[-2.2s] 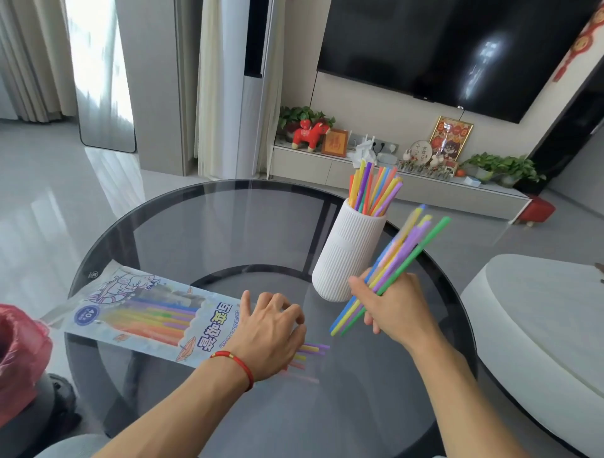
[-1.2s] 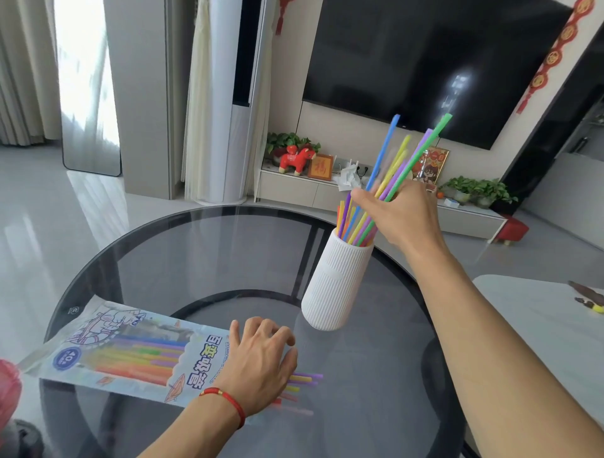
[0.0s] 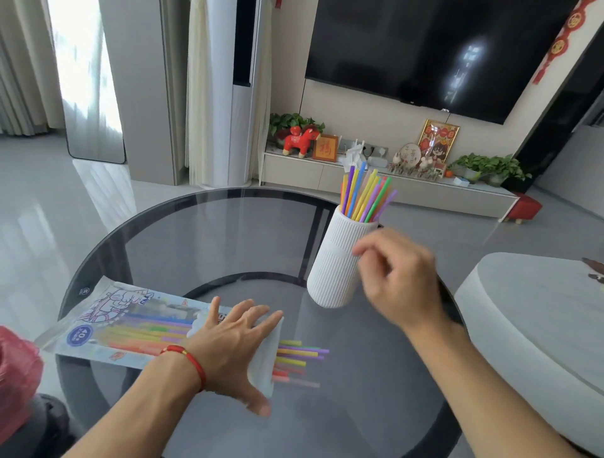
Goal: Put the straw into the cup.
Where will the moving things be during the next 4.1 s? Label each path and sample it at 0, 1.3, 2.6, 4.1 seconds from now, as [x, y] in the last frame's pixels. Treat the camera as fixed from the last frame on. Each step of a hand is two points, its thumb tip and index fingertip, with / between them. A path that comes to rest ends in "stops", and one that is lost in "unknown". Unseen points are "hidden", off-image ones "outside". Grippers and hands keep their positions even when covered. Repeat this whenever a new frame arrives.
plastic straw wrapper: [156, 332] [161, 342] stops
bunch of straws (yellow, pink, green): hidden [304, 319] [400, 274] [398, 146]
bunch of straws (orange, yellow, red, purple): [146, 338] [142, 349] [159, 351] [159, 351]
left hand: [270, 410]/[280, 309] [288, 380]/[286, 303] [289, 345]/[282, 337] [305, 326]/[303, 306]
right hand: [372, 246]/[360, 253] [331, 309]/[329, 316] [400, 253]/[392, 270] [370, 165]/[377, 186]

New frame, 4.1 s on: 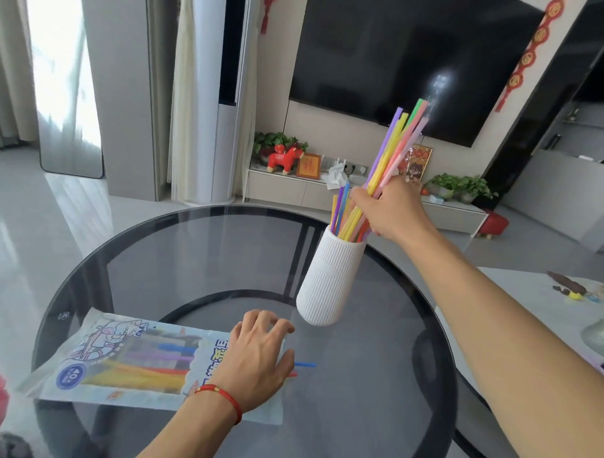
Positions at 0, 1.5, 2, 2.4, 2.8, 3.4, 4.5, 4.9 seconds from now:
plastic straw wrapper: [156, 366] [156, 366] [186, 330] [188, 251] [171, 282] [167, 294] [192, 350] [192, 350]
bunch of straws (yellow, pink, green): [382, 172] [352, 218] stops
bunch of straws (orange, yellow, red, purple): [156, 374] [156, 374] [188, 340] [222, 311] [300, 320] [362, 322] [379, 311] [449, 301]
left hand: [297, 345]/[294, 326] [269, 432]/[279, 333] [248, 378]/[290, 307] [248, 334]/[307, 289] [228, 348]/[287, 276] [229, 332]/[280, 288] [346, 318]/[331, 326] [323, 354]/[331, 314]
right hand: [357, 189]/[363, 208] [308, 330]/[308, 345] [294, 333]/[273, 362] [287, 329]/[267, 341] [318, 320]/[318, 321] [400, 326]/[400, 325] [446, 313]/[386, 299] [409, 285]/[400, 307]

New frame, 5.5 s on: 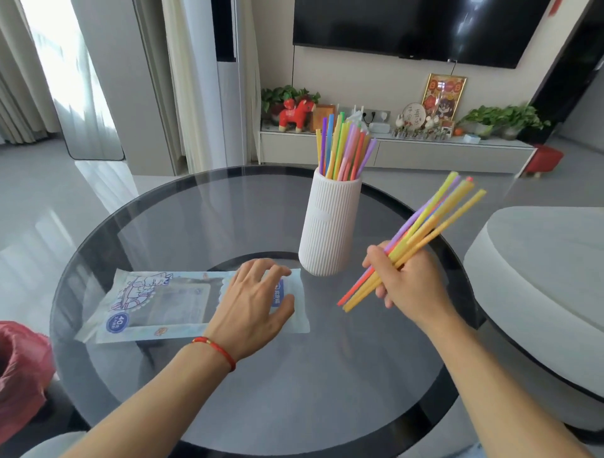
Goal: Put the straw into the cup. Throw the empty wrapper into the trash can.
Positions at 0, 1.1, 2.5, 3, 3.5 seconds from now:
plastic straw wrapper: [193, 305] [193, 305] [202, 298] outside outside
bunch of straws (orange, yellow, red, purple): [411, 241] [363, 100] [341, 152] hidden hidden
left hand: [291, 294]/[288, 273] [282, 294]/[282, 266] [211, 326]/[209, 311] outside outside
right hand: [373, 246]/[369, 268] [343, 97]/[361, 96] [228, 308]/[264, 287] [7, 348]/[18, 370] [24, 364]/outside

